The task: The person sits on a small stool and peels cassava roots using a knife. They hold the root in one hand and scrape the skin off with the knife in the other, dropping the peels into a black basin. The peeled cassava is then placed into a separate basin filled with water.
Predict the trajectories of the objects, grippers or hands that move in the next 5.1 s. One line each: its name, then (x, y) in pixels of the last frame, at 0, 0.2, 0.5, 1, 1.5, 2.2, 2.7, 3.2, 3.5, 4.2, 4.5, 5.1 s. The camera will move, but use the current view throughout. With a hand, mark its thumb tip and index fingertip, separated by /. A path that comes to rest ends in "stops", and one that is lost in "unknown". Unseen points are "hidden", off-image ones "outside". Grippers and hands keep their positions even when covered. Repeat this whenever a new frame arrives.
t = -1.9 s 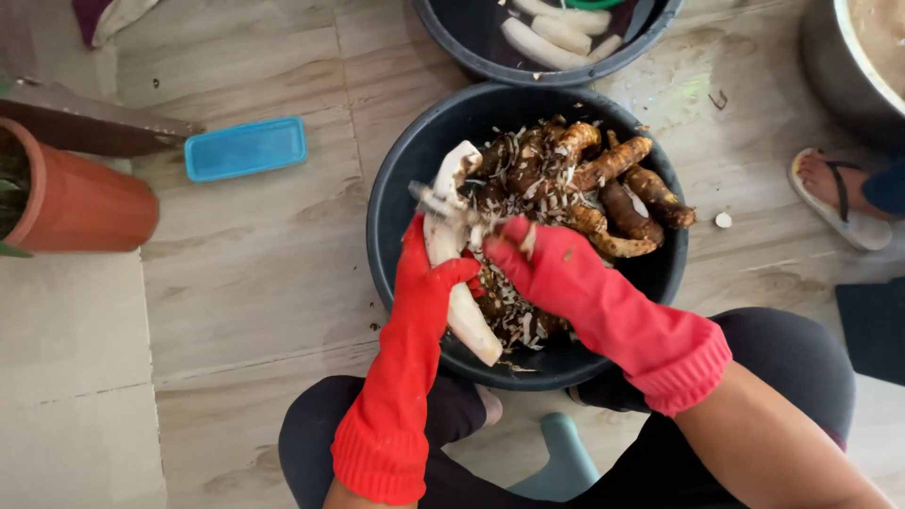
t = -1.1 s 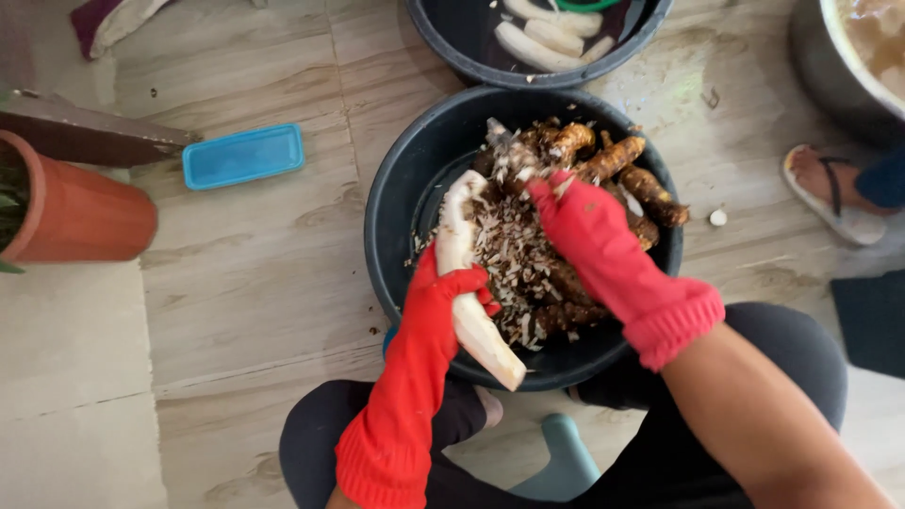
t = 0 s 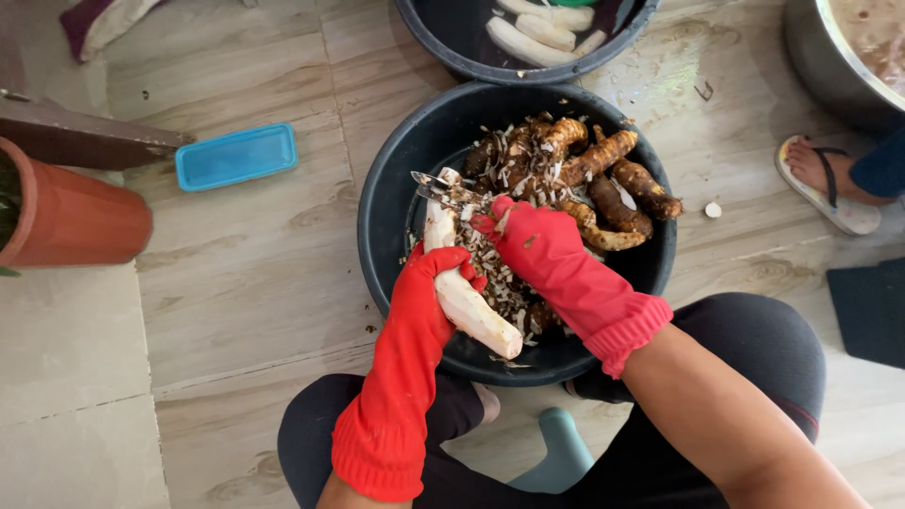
long white cassava root: (451, 276) (451, 275) (454, 275) (452, 274) (443, 268) (436, 267) (437, 268) (462, 276) (449, 268) (421, 256) (430, 245) (439, 250)
metal peeler knife: (452, 194) (453, 197) (452, 204) (495, 158) (437, 203) (434, 220) (439, 220) (452, 200) (451, 185) (438, 248) (436, 233) (448, 193)
left hand: (467, 255)/(456, 237) (468, 253)/(459, 243) (472, 258)/(464, 255) (477, 259)/(465, 240) (471, 254)/(436, 207) (459, 264)/(431, 213) (466, 265)/(431, 208) (483, 274)/(452, 213) (474, 265)/(459, 214) (431, 266)/(418, 207) (437, 264)/(443, 229) (452, 269)/(449, 220)
right hand: (472, 223)/(497, 227) (476, 231)/(504, 233) (495, 246)/(507, 240) (517, 185)/(519, 195) (477, 231)/(478, 240) (472, 246)/(487, 235) (485, 246)/(493, 249) (488, 231)/(508, 229) (487, 214)/(499, 244) (486, 265)/(501, 272) (482, 258)/(495, 245) (483, 232)/(504, 223)

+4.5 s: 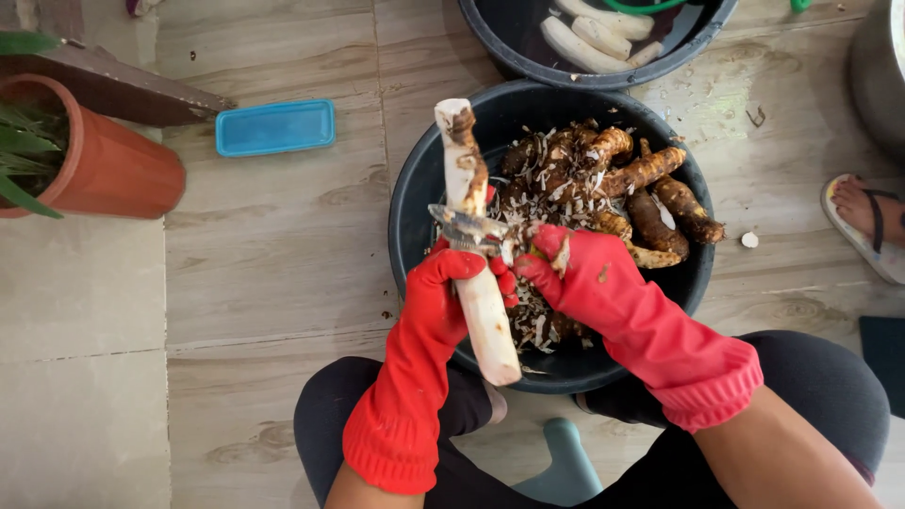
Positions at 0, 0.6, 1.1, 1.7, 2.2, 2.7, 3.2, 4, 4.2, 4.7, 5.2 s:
long white cassava root: (472, 243) (483, 249) (480, 249) (482, 253) (485, 261) (486, 258) (484, 266) (486, 269) (485, 271) (502, 271) (495, 266)
metal peeler knife: (478, 232) (496, 193) (486, 212) (502, 201) (513, 175) (493, 225) (501, 216) (509, 209) (512, 211) (514, 194) (514, 177)
left hand: (478, 264)/(487, 229) (495, 271)/(496, 220) (507, 260)/(498, 220) (514, 274)/(488, 204) (507, 267)/(511, 234) (509, 260)/(512, 247) (517, 276)/(501, 235) (510, 270)/(482, 229) (514, 272)/(480, 226) (520, 270)/(509, 239) (506, 269)/(519, 241)
right hand: (523, 263)/(536, 251) (527, 237)/(548, 230) (527, 241)/(547, 238) (542, 235)/(563, 243) (546, 212)/(557, 221) (542, 252)/(552, 233) (544, 241)/(568, 238) (547, 245)/(568, 250) (554, 253)/(569, 243) (534, 230)/(560, 232) (552, 215)/(566, 217)

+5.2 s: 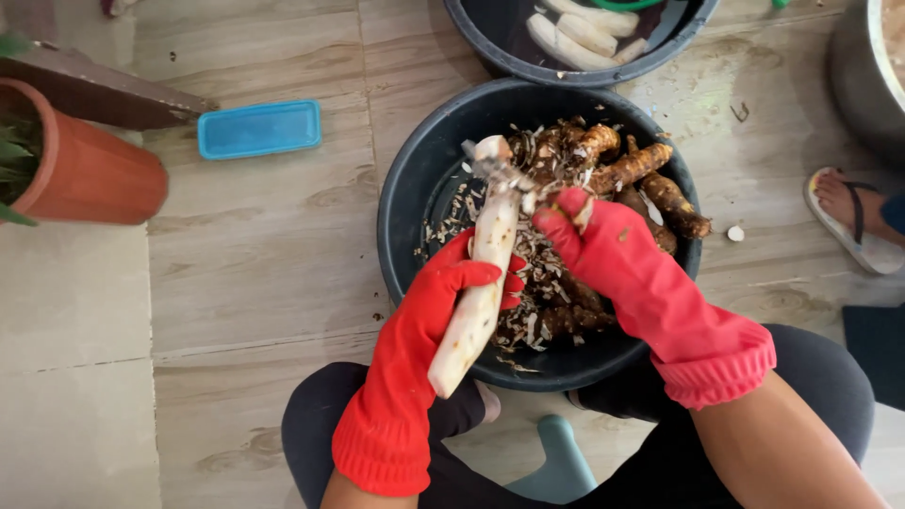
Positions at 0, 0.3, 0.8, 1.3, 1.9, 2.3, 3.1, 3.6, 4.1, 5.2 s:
long white cassava root: (488, 266) (487, 279) (490, 301) (477, 290) (456, 286) (484, 298) (493, 308) (490, 300) (464, 259) (465, 263)
metal peeler knife: (505, 175) (480, 232) (493, 207) (524, 161) (500, 226) (509, 171) (530, 145) (521, 160) (496, 212) (495, 206)
left hand: (499, 268)/(511, 240) (524, 276)/(521, 253) (532, 305)/(528, 288) (509, 291)/(507, 285) (493, 283)/(478, 252) (518, 291)/(520, 277) (522, 334)/(540, 303) (527, 307)/(524, 258) (486, 252)/(446, 205) (490, 258)/(462, 217)
right hand: (544, 213)/(557, 215) (521, 255)/(544, 251) (530, 237)/(548, 236) (560, 202)/(558, 208) (538, 244)/(546, 232) (542, 208)/(548, 200) (567, 194)/(553, 206) (560, 206)/(573, 203) (528, 243)/(543, 225) (527, 233)/(553, 238)

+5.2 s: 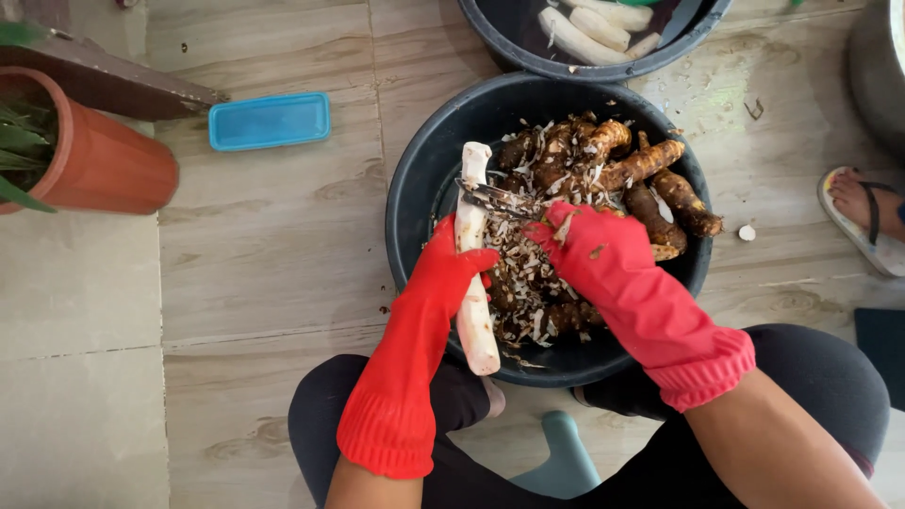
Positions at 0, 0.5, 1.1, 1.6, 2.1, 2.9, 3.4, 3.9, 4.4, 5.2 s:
long white cassava root: (470, 259) (468, 251) (495, 274) (479, 238) (487, 237) (496, 228) (500, 223) (506, 223) (495, 214) (502, 216)
metal peeler knife: (501, 202) (526, 159) (561, 132) (486, 211) (487, 197) (518, 157) (503, 170) (524, 148) (558, 127) (544, 132)
left hand: (495, 254)/(468, 212) (494, 243)/(463, 211) (520, 264)/(500, 226) (514, 259)/(492, 230) (518, 273)/(493, 215) (520, 278)/(493, 218) (512, 271)/(487, 216) (513, 277)/(494, 212) (516, 266)/(484, 205) (509, 267)/(483, 209)
right hand: (532, 229)/(558, 235) (553, 201)/(552, 213) (578, 189)/(610, 199) (524, 242)/(537, 234) (516, 242)/(536, 237) (534, 208)/(555, 202) (560, 189)/(580, 166) (546, 200)/(567, 195) (582, 183)/(590, 177) (569, 185)/(578, 182)

